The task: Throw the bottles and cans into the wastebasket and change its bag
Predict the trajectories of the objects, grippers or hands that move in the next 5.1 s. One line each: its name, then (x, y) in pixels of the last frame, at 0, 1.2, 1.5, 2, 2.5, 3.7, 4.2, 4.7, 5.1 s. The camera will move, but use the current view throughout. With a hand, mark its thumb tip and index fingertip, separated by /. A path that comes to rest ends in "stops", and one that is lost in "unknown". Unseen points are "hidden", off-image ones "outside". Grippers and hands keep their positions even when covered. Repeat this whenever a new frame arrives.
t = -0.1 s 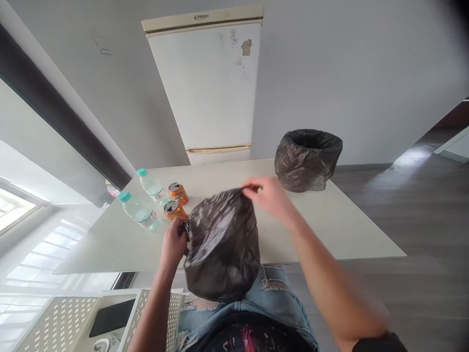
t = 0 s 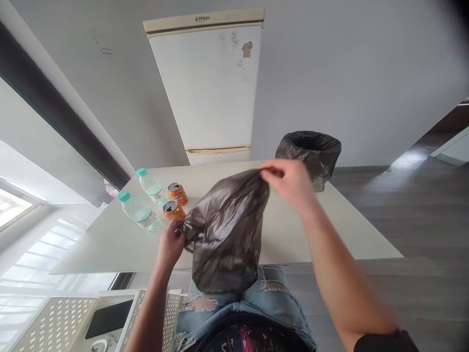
loose black trash bag: (229, 233) (269, 208) (281, 222) (226, 221) (277, 221) (270, 221) (273, 219) (279, 225) (256, 227)
left hand: (186, 231)/(187, 225) (207, 230)/(213, 225) (207, 232)/(213, 221) (270, 234)/(272, 238) (224, 226)/(232, 222) (269, 227)/(269, 220) (268, 225)/(269, 221) (236, 231)/(241, 230) (234, 235)/(239, 229)
right hand: (263, 174)/(257, 171) (330, 188)/(333, 188) (343, 207)/(348, 208) (269, 241)/(266, 248) (334, 214)/(335, 212) (333, 198)/(330, 200) (286, 211)/(281, 210) (303, 204)/(313, 213) (276, 226)/(272, 224)

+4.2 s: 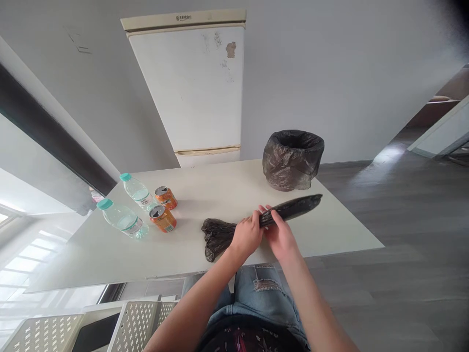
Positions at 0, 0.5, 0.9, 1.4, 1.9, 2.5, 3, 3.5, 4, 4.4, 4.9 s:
loose black trash bag: (262, 219) (269, 225) (246, 228) (231, 231) (230, 229) (240, 229) (231, 231) (226, 234) (230, 232) stops
left hand: (258, 225)/(259, 221) (226, 233)/(232, 231) (225, 237)/(230, 230) (226, 232)/(220, 219) (208, 228)/(211, 231) (237, 242)/(234, 218) (226, 236)/(229, 230) (210, 237)/(216, 233) (231, 240)/(231, 221) stops
right hand: (274, 211)/(270, 209) (291, 202)/(301, 211) (266, 226)/(261, 224) (247, 227)/(246, 229) (258, 225)/(250, 223) (257, 228)/(249, 223) (231, 239)/(229, 215) (232, 239)/(228, 223) (235, 234)/(229, 218) stops

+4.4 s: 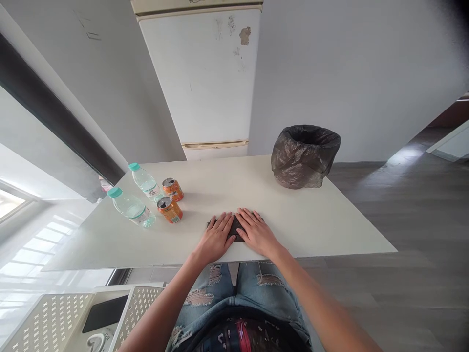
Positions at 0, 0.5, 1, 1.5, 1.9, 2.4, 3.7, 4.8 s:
loose black trash bag: (236, 229) (235, 229) (231, 226) (236, 224) (231, 223) (231, 224) (244, 219) (245, 224)
left hand: (234, 236)/(236, 216) (234, 236)/(235, 216) (219, 232)/(226, 221) (214, 229)/(222, 223) (217, 230)/(223, 225) (220, 230)/(224, 229) (248, 223)/(245, 216) (240, 232)/(239, 227)
right hand: (238, 229)/(235, 214) (239, 230)/(235, 213) (241, 235)/(233, 218) (257, 224)/(247, 219) (233, 227)/(229, 212) (227, 228)/(224, 214) (262, 204)/(255, 202) (247, 208)/(248, 210)

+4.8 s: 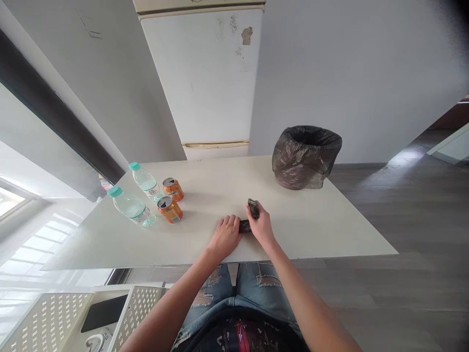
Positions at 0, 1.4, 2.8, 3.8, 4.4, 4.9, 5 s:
loose black trash bag: (245, 224) (237, 227) (271, 220) (315, 218) (321, 219) stops
left hand: (240, 232)/(239, 227) (231, 235)/(238, 233) (220, 229)/(225, 233) stops
right hand: (248, 208)/(248, 211) (239, 227)/(233, 214) (259, 223)/(252, 211) (312, 217)/(307, 200) (314, 166)/(319, 145) (309, 162)/(309, 143) (309, 161)/(308, 144)

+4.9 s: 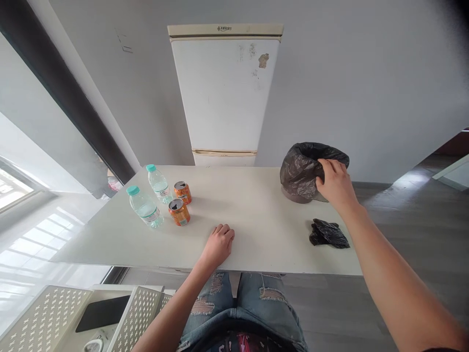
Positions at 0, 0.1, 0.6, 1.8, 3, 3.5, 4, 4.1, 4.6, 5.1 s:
wastebasket with black liner: (311, 172) (312, 173) (302, 172) (225, 196) stops
clear bottle with teal cap: (145, 208) (145, 208) (145, 208) (145, 208) (129, 202) (231, 256) (256, 152) (230, 165) (222, 179) (224, 179)
left hand: (227, 237)/(232, 241) (228, 237)/(232, 241) (228, 237)/(232, 241) (221, 238)/(226, 245) (150, 208)/(118, 199) (223, 266)/(219, 236) (182, 263)/(179, 254) (179, 262)/(178, 255) (183, 232)/(175, 231) (149, 198)/(139, 192)
right hand: (318, 177)/(318, 159) (318, 176)/(317, 160) (307, 180)/(304, 166) (272, 215)/(273, 199) (263, 229)/(260, 229) (248, 260)/(246, 241) (264, 143)/(266, 136) (244, 149)/(246, 146) (224, 182)/(224, 176) (228, 171)/(230, 164)

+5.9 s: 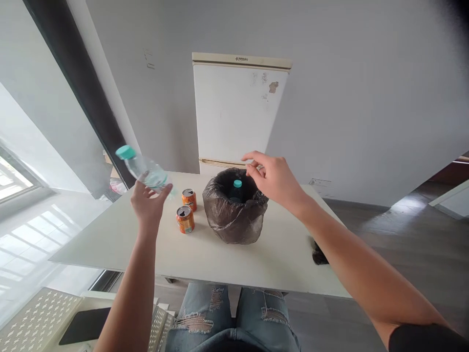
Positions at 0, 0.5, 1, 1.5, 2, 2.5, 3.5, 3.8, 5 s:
clear bottle with teal cap: (148, 173) (246, 164) (255, 189) (251, 195) stops
orange soda can: (185, 219) (185, 219) (185, 219) (185, 219) (189, 209) (239, 181) hidden hidden hidden
orange soda can: (189, 199) (189, 199) (189, 199) (189, 199) (189, 199) (189, 199) (189, 199) (189, 199) (222, 215)
left hand: (174, 187)/(156, 174) (206, 215)/(189, 194) (184, 231)/(181, 228) (194, 231)/(177, 219) (201, 216)/(181, 202) (208, 220)/(192, 205) (192, 240)/(194, 238) (192, 240)/(193, 236) (223, 222)/(210, 202)
right hand: (248, 166)/(242, 161) (255, 152)/(262, 150) (255, 184)/(261, 183) (253, 200)/(250, 196) (236, 208)/(230, 183) (245, 196)/(242, 172) (240, 200)/(236, 201) (238, 192)/(238, 189) (244, 244)/(253, 197)

